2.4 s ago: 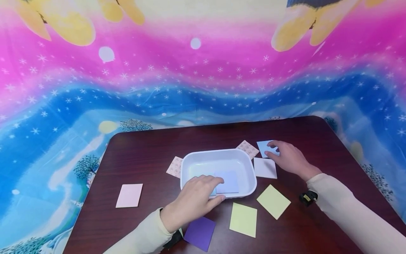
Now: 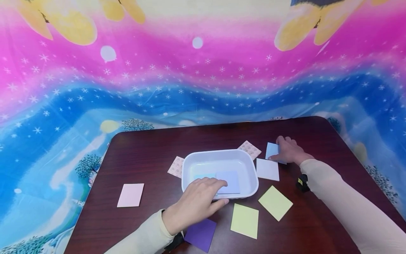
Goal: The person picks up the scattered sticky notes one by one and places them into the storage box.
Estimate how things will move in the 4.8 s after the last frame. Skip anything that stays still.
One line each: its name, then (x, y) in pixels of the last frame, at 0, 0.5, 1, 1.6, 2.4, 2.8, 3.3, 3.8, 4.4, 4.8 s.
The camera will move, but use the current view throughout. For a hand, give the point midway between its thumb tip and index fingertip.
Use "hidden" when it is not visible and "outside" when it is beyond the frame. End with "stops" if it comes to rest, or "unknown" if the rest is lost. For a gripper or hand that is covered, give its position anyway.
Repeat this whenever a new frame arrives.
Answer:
light blue sticky note pad: (276, 153) (276, 154) (276, 153) (274, 150) (265, 148) (254, 152) (239, 161) (230, 174) (228, 182) (228, 184)
left hand: (230, 194) (230, 193) (232, 190) (226, 184) (210, 177) (201, 174) (191, 172) (185, 171) (180, 172) (183, 174)
right hand: (276, 151) (279, 148) (279, 145) (278, 142) (269, 140) (259, 145) (242, 154) (233, 166) (230, 173) (228, 173)

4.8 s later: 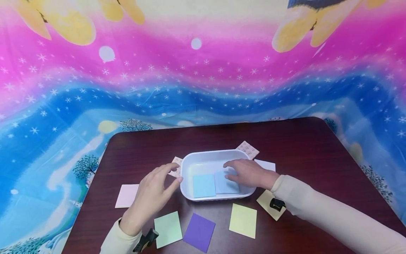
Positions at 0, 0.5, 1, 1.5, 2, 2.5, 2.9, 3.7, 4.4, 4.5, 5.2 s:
left hand: (182, 174) (184, 175) (186, 177) (179, 177) (170, 177) (156, 180) (142, 182) (135, 192) (135, 196) (135, 196) (132, 198)
right hand: (226, 173) (228, 168) (229, 171) (225, 173) (220, 176) (218, 180) (217, 180) (213, 185) stops

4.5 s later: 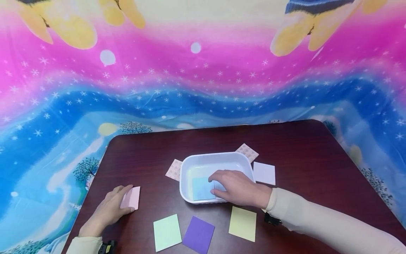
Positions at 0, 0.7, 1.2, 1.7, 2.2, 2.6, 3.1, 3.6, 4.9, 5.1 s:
pink sticky note pad: (129, 198) (127, 199) (129, 201) (132, 200) (132, 199) (133, 196) (138, 189) (144, 185) (158, 176) (164, 174)
neon green sticky note pad: hidden (128, 210) (132, 212) (138, 206) (140, 203) stops
left hand: (134, 199) (131, 201) (128, 198) (130, 196) (130, 196) (131, 193) (136, 186) (142, 182) (158, 172) (163, 170)

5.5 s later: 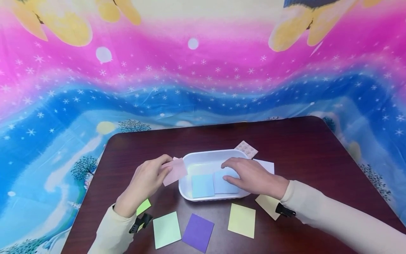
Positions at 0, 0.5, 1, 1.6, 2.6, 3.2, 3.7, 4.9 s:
pink sticky note pad: (173, 171) (188, 172) (197, 178) (200, 179) stops
left hand: (175, 167) (189, 167) (197, 173) (200, 174) (204, 169) (198, 168) (189, 169) (200, 177)
right hand: (225, 174) (229, 175) (231, 175) (231, 174) (231, 173) (228, 172) (223, 173) (238, 163)

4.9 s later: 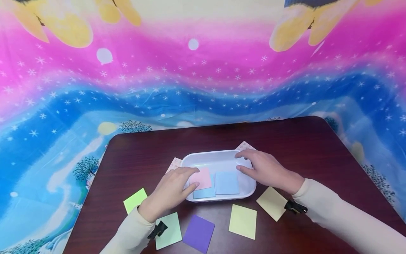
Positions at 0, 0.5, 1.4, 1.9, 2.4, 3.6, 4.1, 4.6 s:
white sticky note pad: (267, 169) (267, 169) (267, 169) (265, 169) (265, 168) (268, 160) (270, 155) (265, 154)
left hand: (201, 178) (210, 180) (214, 180) unknown
right hand: (239, 163) (253, 155) (268, 168) (271, 169) (270, 168) (274, 157) (275, 153) (270, 151)

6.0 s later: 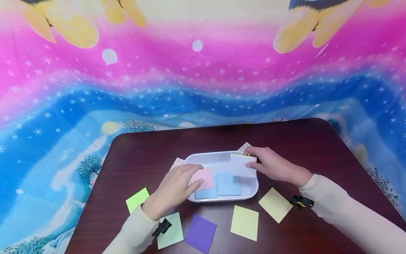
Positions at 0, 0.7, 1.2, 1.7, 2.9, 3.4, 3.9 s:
white sticky note pad: (244, 166) (232, 175) (230, 179) stops
left hand: (204, 175) (197, 175) (196, 175) (196, 176) (199, 178) (196, 177) (188, 176)
right hand: (248, 164) (236, 172) (235, 176) (233, 176) (228, 171) (227, 173) (222, 175)

